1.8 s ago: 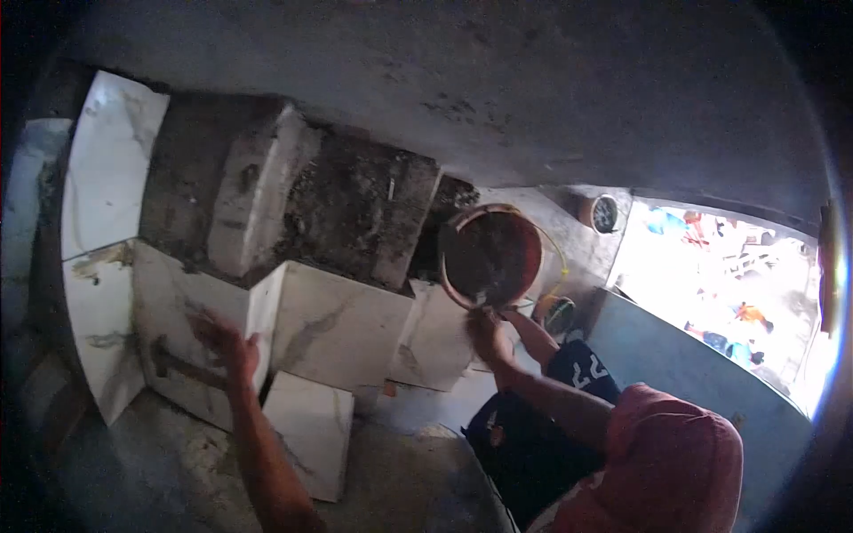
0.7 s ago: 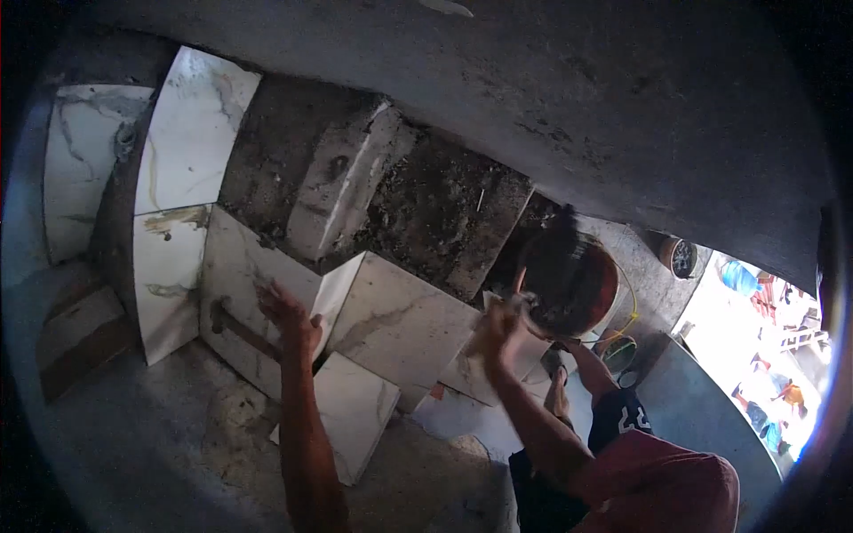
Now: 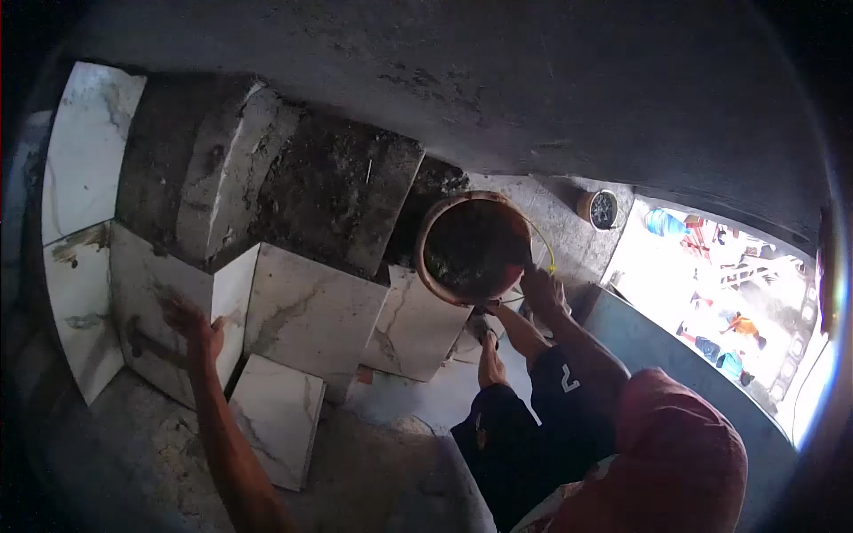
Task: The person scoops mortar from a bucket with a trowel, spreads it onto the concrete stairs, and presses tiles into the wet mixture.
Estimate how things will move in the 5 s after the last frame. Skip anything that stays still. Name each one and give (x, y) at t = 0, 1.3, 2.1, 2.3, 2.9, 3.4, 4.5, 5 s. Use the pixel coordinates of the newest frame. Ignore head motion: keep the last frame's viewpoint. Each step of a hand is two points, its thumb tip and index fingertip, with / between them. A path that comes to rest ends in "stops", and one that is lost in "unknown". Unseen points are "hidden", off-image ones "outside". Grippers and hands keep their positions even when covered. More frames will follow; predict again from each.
mortar trowel with wooden handle: (517, 256) (264, 222) (481, 244) (487, 257) (418, 285) (414, 232) (488, 285) (220, 242)
left hand: (218, 323)/(183, 304) (202, 299)/(172, 287) (216, 315)/(170, 288) (208, 314)/(170, 285) (199, 285)/(166, 296) (213, 297)/(171, 289) (217, 309)/(168, 287) (202, 293)/(173, 282)
right hand: (513, 286)/(521, 278) (301, 214)/(301, 195) (497, 250)/(501, 238) (513, 264)/(517, 251) (443, 272)/(446, 245) (460, 244)/(476, 219) (525, 286)/(534, 277) (231, 238)/(245, 201)

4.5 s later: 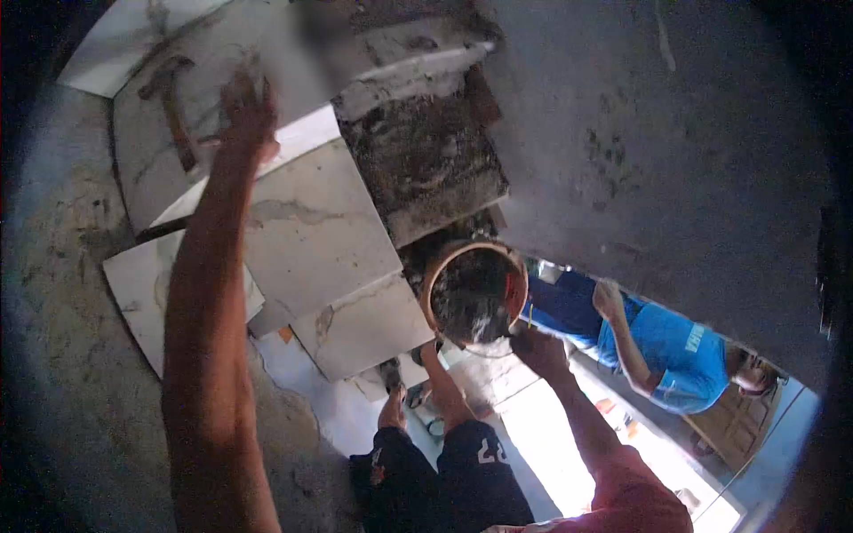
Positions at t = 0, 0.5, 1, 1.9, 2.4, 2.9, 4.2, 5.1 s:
mortar trowel with wooden handle: (485, 325) (435, 87) (500, 303) (488, 305) (486, 126) (517, 306) (499, 318) (488, 304)
left hand: (269, 138)/(266, 68) (275, 111)/(271, 72) (262, 119)/(265, 66) (245, 131)/(264, 75) (259, 119)/(263, 67) (258, 116)/(279, 67) (266, 140)/(266, 68) (259, 134)/(272, 69)
right hand: (517, 343)/(525, 341) (484, 97)/(500, 94) (514, 322)/(516, 323) (508, 322)/(512, 321) (531, 133)/(544, 143) (538, 335)/(542, 330) (533, 339)/(549, 328) (497, 317)/(502, 314)

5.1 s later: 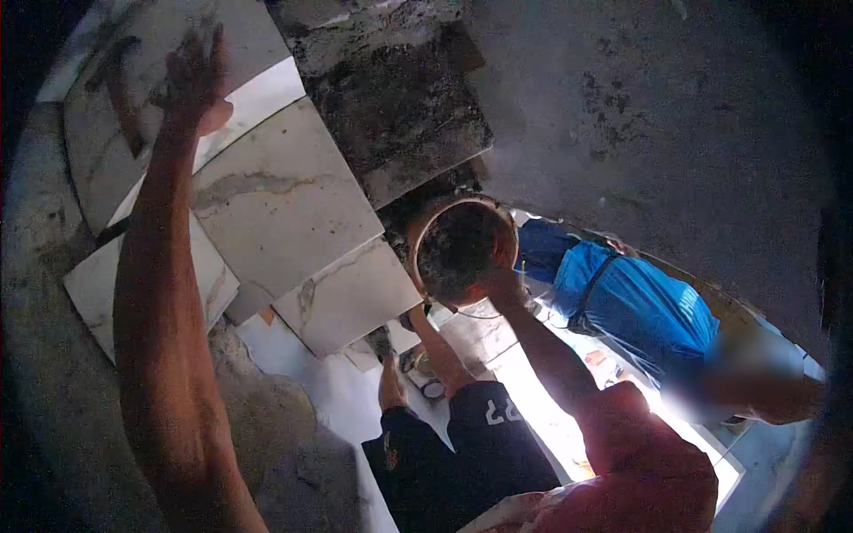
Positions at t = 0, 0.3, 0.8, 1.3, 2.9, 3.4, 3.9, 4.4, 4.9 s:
mortar trowel with wooden handle: (477, 264) (462, 269) (483, 276) (426, 45) (506, 279) (530, 135) (453, 255) (483, 263) (423, 132)
right hand: (488, 278)/(493, 274) (464, 282)/(472, 279) (507, 300)/(517, 293) (505, 64)/(499, 71) (538, 301)/(547, 293) (569, 173)/(584, 174) (455, 276)/(465, 274) (499, 283)/(501, 282) (472, 134)/(481, 135)

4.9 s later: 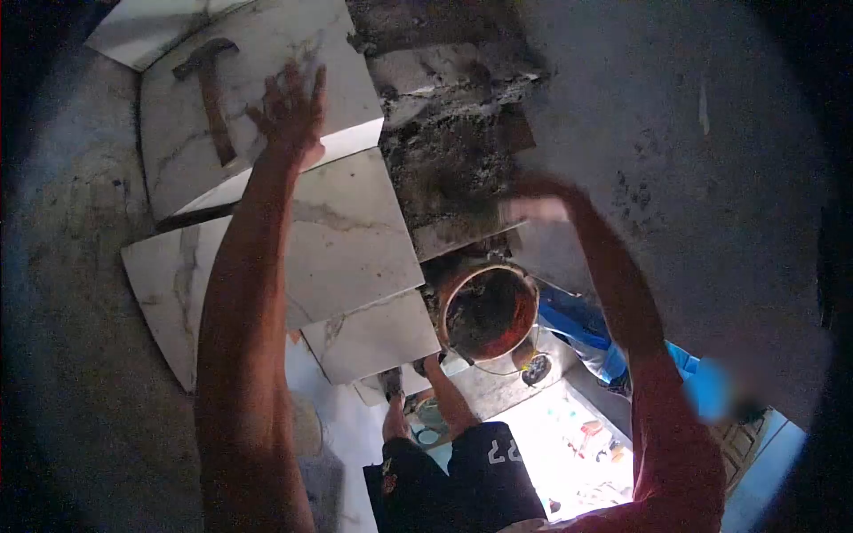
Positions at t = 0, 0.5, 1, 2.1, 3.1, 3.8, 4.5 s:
mortar trowel with wooden handle: (477, 203) (512, 330) (489, 325) (479, 180) (483, 310) (501, 322) (448, 158)
left hand: (312, 138)/(321, 69) (302, 129)/(323, 67) (301, 131)/(323, 65) (315, 146)/(321, 70) (298, 152)/(308, 87) (307, 139)/(324, 67) (314, 144)/(323, 73)
right hand: (519, 211)/(525, 213) (530, 342)/(534, 338) (494, 334)/(499, 327) (502, 199)/(518, 185) (489, 333)/(491, 329) (518, 343)/(520, 339) (473, 172)/(487, 164)

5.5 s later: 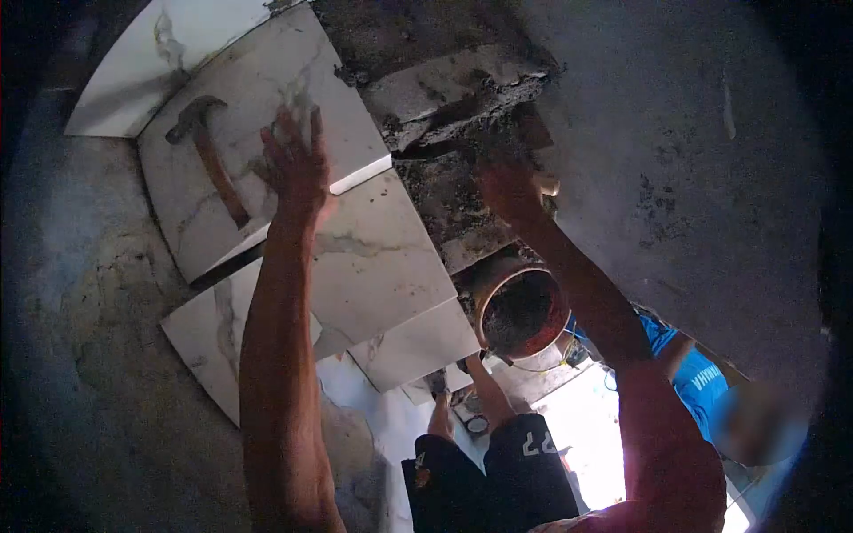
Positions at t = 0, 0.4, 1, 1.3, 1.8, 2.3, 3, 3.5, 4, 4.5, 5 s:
mortar trowel with wooden handle: (488, 149) (538, 317) (527, 325) (533, 326) (560, 368) (562, 162) (517, 313) (535, 329) (519, 343) (541, 332) (487, 165)
left hand: (324, 164)/(313, 110) (320, 183)/(312, 108) (310, 176)/(312, 105) (311, 172)/(315, 105) (322, 182)/(315, 107) (328, 182)/(313, 108) (305, 170)/(314, 106) (306, 178)/(311, 113) (303, 175)/(315, 104) (311, 181)/(306, 104) (328, 177)/(312, 106)
right hand: (483, 184)/(489, 169) (556, 322)/(565, 323) (530, 321)/(535, 317) (547, 345)/(556, 342) (591, 385)/(599, 380) (611, 191)/(623, 158) (530, 330)/(535, 321) (550, 343)/(557, 344) (532, 357)/(540, 352) (565, 352)/(574, 351) (526, 181)/(528, 176)

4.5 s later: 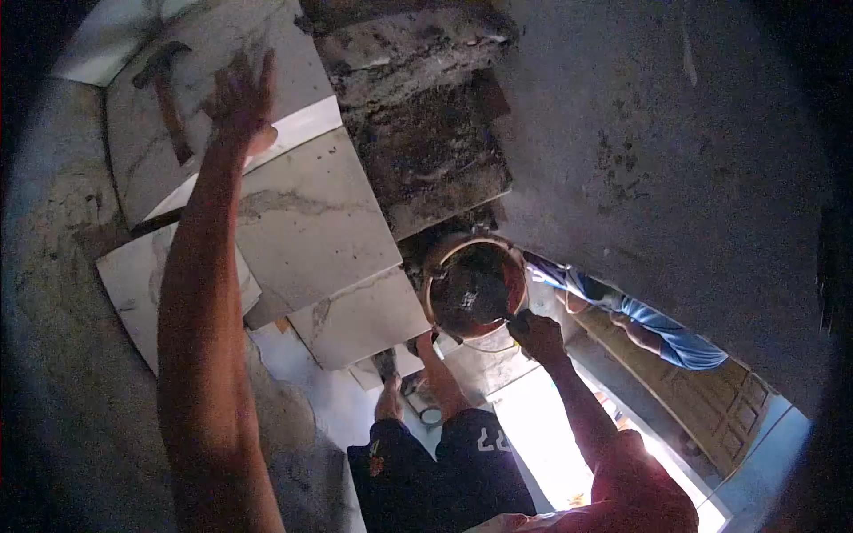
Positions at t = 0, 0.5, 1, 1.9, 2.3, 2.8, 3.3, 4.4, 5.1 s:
mortar trowel with wooden handle: (490, 304) (434, 118) (502, 310) (488, 315) (511, 324) (471, 121) (420, 198) (387, 100) (387, 116)
left hand: (259, 127)/(265, 52) (276, 124)/(270, 52) (261, 125)/(267, 52) (258, 125)/(272, 54) (263, 130)/(275, 52) (265, 127)/(270, 54) (260, 144)/(256, 63) (279, 141)/(270, 54) (295, 131)/(285, 35)
right hand: (517, 325)/(527, 325) (473, 131)/(477, 131) (521, 331)/(524, 332) (506, 337)/(511, 340) (526, 347)/(533, 350) (501, 159)/(511, 161) (434, 204)/(421, 208) (408, 116)/(389, 132) (390, 126)/(370, 133)

